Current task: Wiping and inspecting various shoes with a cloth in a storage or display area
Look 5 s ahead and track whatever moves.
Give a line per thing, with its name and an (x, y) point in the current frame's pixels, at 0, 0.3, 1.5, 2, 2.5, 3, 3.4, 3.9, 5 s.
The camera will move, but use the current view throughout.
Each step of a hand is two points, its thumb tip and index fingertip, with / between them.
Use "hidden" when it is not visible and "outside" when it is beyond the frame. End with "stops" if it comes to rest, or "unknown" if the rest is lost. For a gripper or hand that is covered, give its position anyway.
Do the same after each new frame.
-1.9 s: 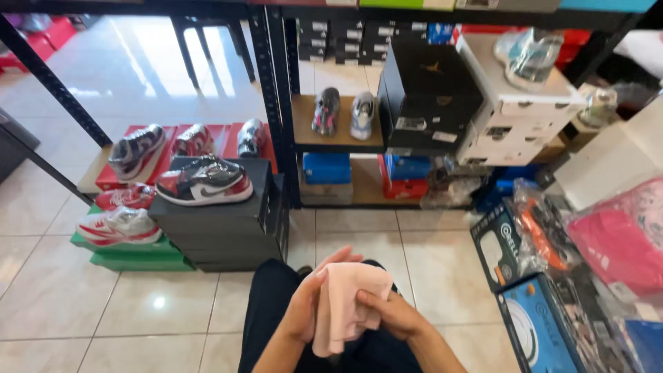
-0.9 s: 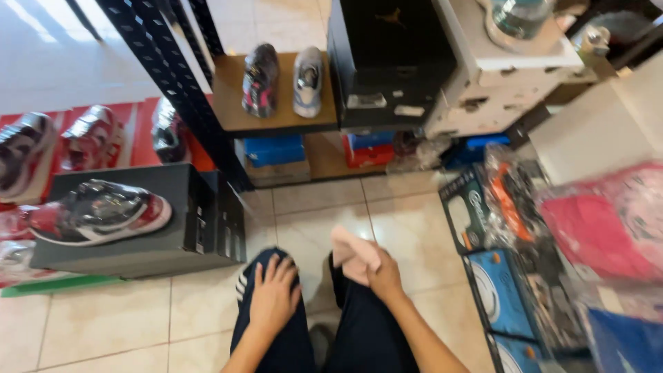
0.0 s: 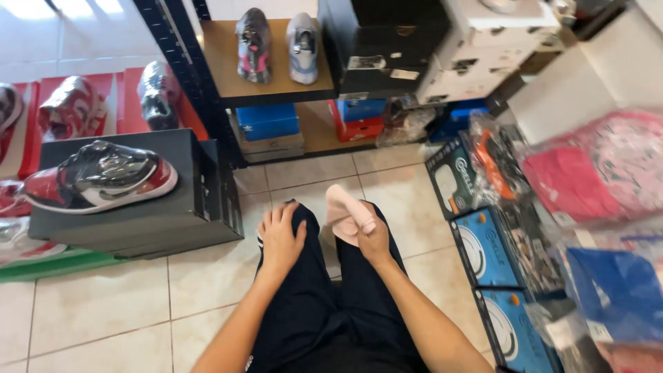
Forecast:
pink cloth: (348, 216) (357, 217) (318, 267) (321, 251) (339, 247) (321, 242) (258, 316) (345, 240) (281, 285)
dark gray and pink sneaker in plastic wrap: (253, 46) (253, 46) (281, 258) (285, 298) (289, 300) (266, 285) (274, 258) (272, 269) (260, 265)
left hand: (306, 223)/(298, 203) (288, 99)/(255, 77) (272, 307)/(249, 264) (283, 333)/(273, 297) (275, 348)/(262, 305) (268, 320)/(236, 279) (217, 291)/(254, 293) (258, 311)/(227, 271) (235, 290)/(240, 287)
right hand: (358, 224)/(356, 204) (364, 226)/(362, 207) (314, 268)/(302, 255) (334, 266)/(306, 251) (357, 270)/(332, 233) (316, 272)/(311, 235) (278, 362)/(247, 337) (339, 264)/(344, 224) (281, 310)/(257, 300)

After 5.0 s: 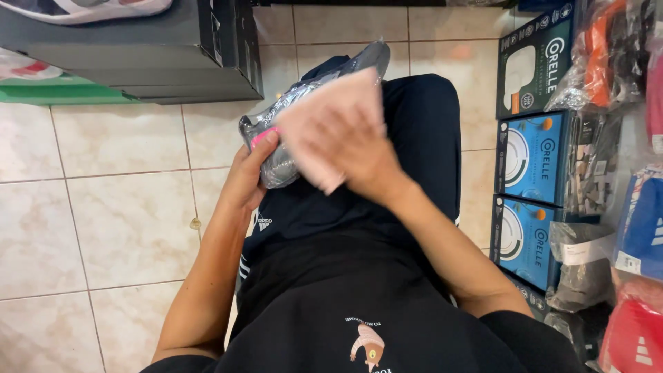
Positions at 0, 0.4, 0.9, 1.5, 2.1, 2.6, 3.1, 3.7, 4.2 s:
pink cloth: (329, 126) (350, 122) (395, 110) (397, 118) (366, 131) (339, 141) (371, 112) (413, 26) (388, 32)
dark gray and pink sneaker in plastic wrap: (300, 109) (307, 130) (342, 152) (342, 151) (334, 102) (366, 118) (334, 145) outside outside
left hand: (272, 134)/(275, 134) (288, 141)/(287, 122) (328, 189)/(316, 137) (333, 195)/(306, 150) (273, 129)/(313, 142) (319, 183)/(308, 125) (322, 193)/(310, 129) outside outside
right hand: (327, 154)/(302, 139) (328, 156)/(318, 117) (373, 131)/(377, 111) (388, 143)/(390, 111) (364, 169)/(366, 116) (327, 176)/(310, 147) (369, 146)/(374, 105) (421, 35)/(425, 32) (402, 39)/(400, 38)

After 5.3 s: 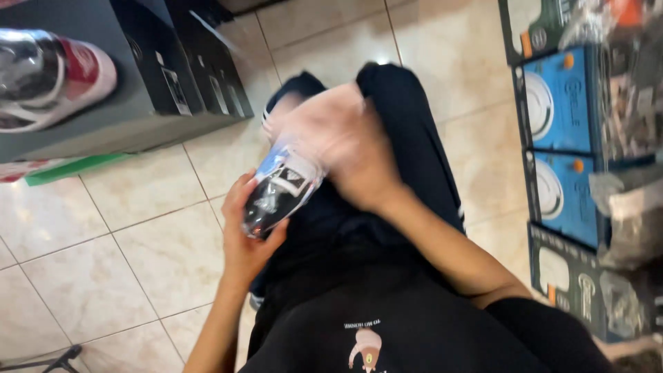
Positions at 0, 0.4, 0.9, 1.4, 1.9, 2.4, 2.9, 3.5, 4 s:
pink cloth: (319, 122) (319, 150) (327, 145) (267, 221) (271, 254) (295, 216) (338, 155) (332, 176) (326, 166)
white and blue sneaker in plastic wrap: (285, 181) (298, 207) (306, 210) (284, 167) (278, 161) (311, 224) (306, 225) (285, 211) (285, 223)
left hand: (293, 218)/(253, 179) (298, 246)/(274, 214) (284, 247)/(292, 235) (236, 230)/(229, 212) (213, 216)/(239, 211) (304, 271)/(272, 224) (303, 271)/(262, 226) (277, 241)/(260, 219) (282, 277)/(240, 228)
right hand: (316, 125)/(313, 104) (326, 175)/(343, 132) (360, 167)/(340, 138) (299, 249)/(267, 226) (309, 285)/(267, 267) (303, 261)/(278, 215) (347, 172)/(353, 160) (332, 225)/(323, 174) (322, 192)/(339, 147)

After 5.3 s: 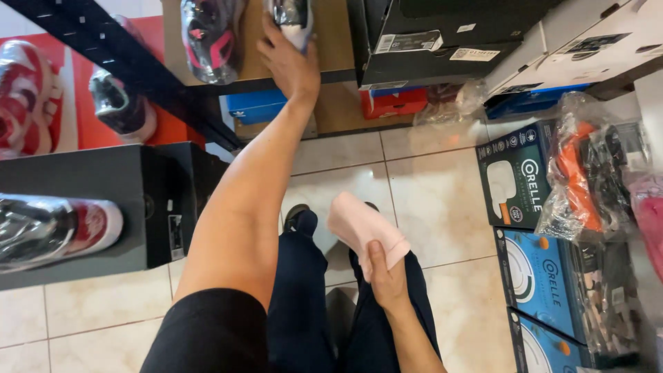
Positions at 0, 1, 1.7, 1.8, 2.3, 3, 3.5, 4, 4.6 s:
pink cloth: (366, 230) (364, 232) (371, 244) (385, 232) (383, 214) (423, 233) (516, 332) outside outside
gray sneaker with orange swoosh in plastic wrap: hidden hidden hidden hidden outside outside (356, 360) outside outside
left hand: (309, 45)/(265, 14) (351, 72)/(319, 28) (335, 285)/(325, 251) (333, 294)/(329, 266) (581, 134)/(650, 56) outside outside/(290, 339) outside/(263, 352) outside
right hand: (374, 246)/(372, 231) (373, 246)/(369, 230) (389, 253)/(376, 253) (396, 249)/(389, 239) (384, 233)/(382, 250) (428, 249)/(420, 241) (495, 345)/(514, 333) outside outside

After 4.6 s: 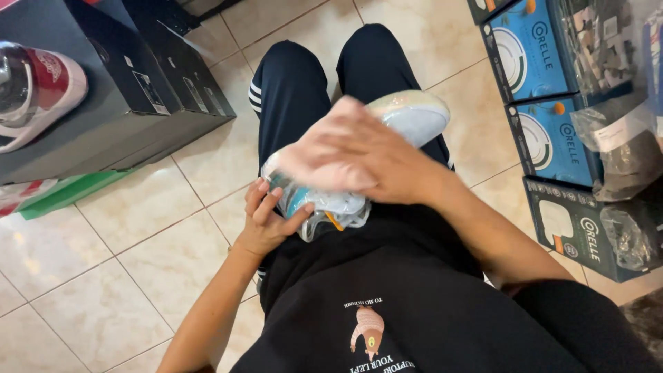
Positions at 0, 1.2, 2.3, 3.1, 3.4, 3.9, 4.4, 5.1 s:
pink cloth: (326, 153) (369, 98) (470, 66) (362, 173) stops
gray sneaker with orange swoosh in plastic wrap: (352, 166) (302, 129) (291, 102) (307, 130) stops
left hand: (307, 200)/(311, 206) (272, 143)/(272, 143) (218, 129)/(257, 137) (238, 159)/(261, 153) stops
right hand: (343, 178)/(312, 159) (380, 145)/(363, 94) (476, 76)/(490, 57) (369, 102)/(373, 95) (370, 100)/(372, 95) (364, 101)/(368, 95) (366, 106)/(371, 98) (372, 104)/(375, 91)

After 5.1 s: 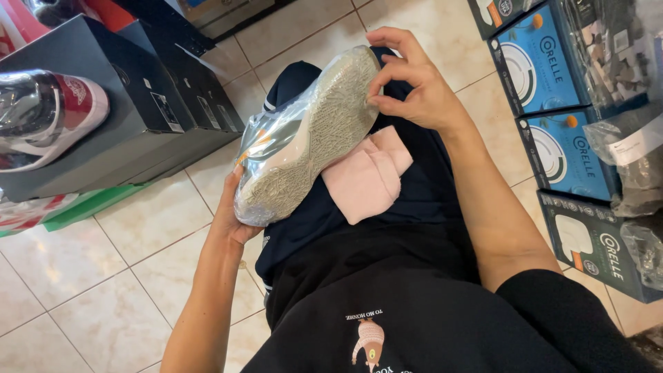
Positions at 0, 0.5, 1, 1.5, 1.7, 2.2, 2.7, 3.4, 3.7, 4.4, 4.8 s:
gray sneaker with orange swoosh in plastic wrap: (305, 138) (305, 140) (301, 143) (302, 143) (301, 143) (301, 144) (304, 147) (302, 147) (302, 148) (290, 126) (291, 124)
left hand: (238, 167)/(263, 164) (240, 170)/(263, 164) (237, 166)/(259, 162) (236, 166)/(260, 161) (235, 165)/(259, 162) (236, 167)/(257, 163) (238, 168)/(259, 163) (233, 165)/(255, 160) (231, 166)/(254, 161) (192, 155)/(205, 128) (232, 144)/(210, 127)
right hand: (370, 109)/(373, 96) (357, 102)/(367, 87) (355, 111)/(342, 59) (349, 104)/(345, 65) (352, 100)/(346, 63) (355, 113)/(347, 66) (359, 121)/(351, 68) (357, 115)/(351, 72) (359, 121)/(351, 70) (346, 98)/(352, 70) (350, 96)/(356, 70)

